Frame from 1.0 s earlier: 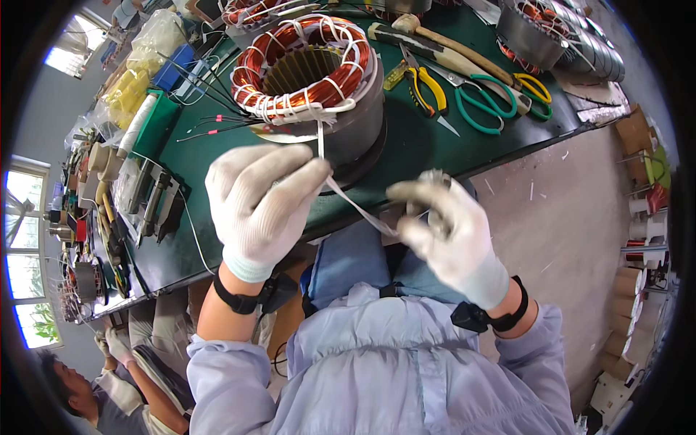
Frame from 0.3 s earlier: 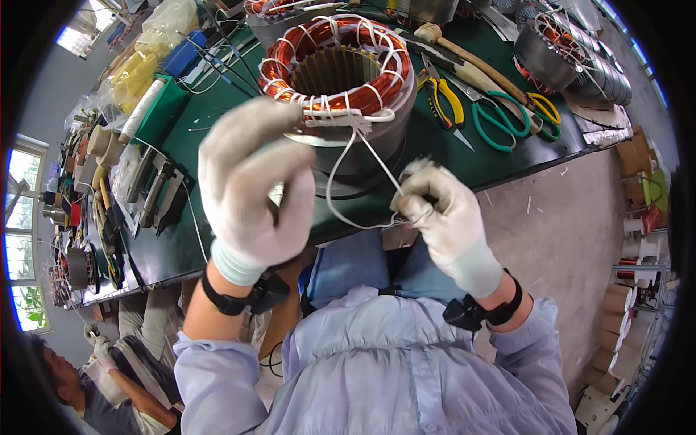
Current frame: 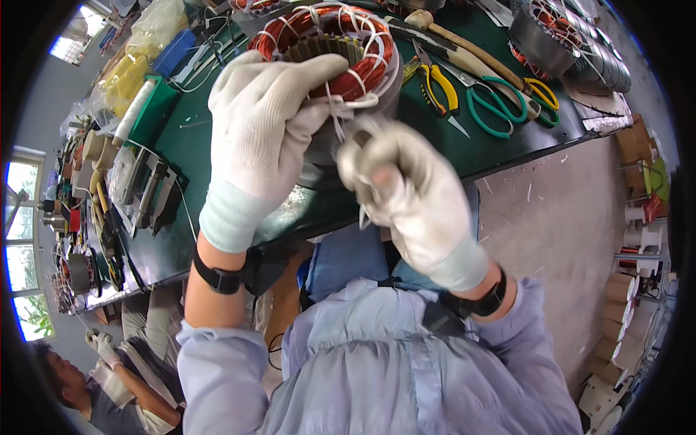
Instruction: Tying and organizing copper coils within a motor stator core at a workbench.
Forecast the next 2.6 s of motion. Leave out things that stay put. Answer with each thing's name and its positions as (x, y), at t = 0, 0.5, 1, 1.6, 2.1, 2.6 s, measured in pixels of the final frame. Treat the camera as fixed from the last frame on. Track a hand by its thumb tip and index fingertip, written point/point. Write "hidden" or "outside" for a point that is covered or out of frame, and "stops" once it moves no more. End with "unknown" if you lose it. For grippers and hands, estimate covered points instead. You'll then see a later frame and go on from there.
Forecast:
white lacing cord: (339, 128) (361, 150) (367, 184) (395, 183) (480, 226) (436, 269)
left hand: (331, 104)/(336, 67) (357, 186)/(365, 175) (329, 210)/(331, 193) (339, 278)/(339, 248) (431, 234)/(468, 214) (402, 260)/(436, 251)
right hand: (390, 166)/(366, 178) (415, 178)/(392, 184) (390, 155)/(390, 162) (411, 204)/(412, 196) (603, 334)/(605, 328) (616, 271)/(617, 257)

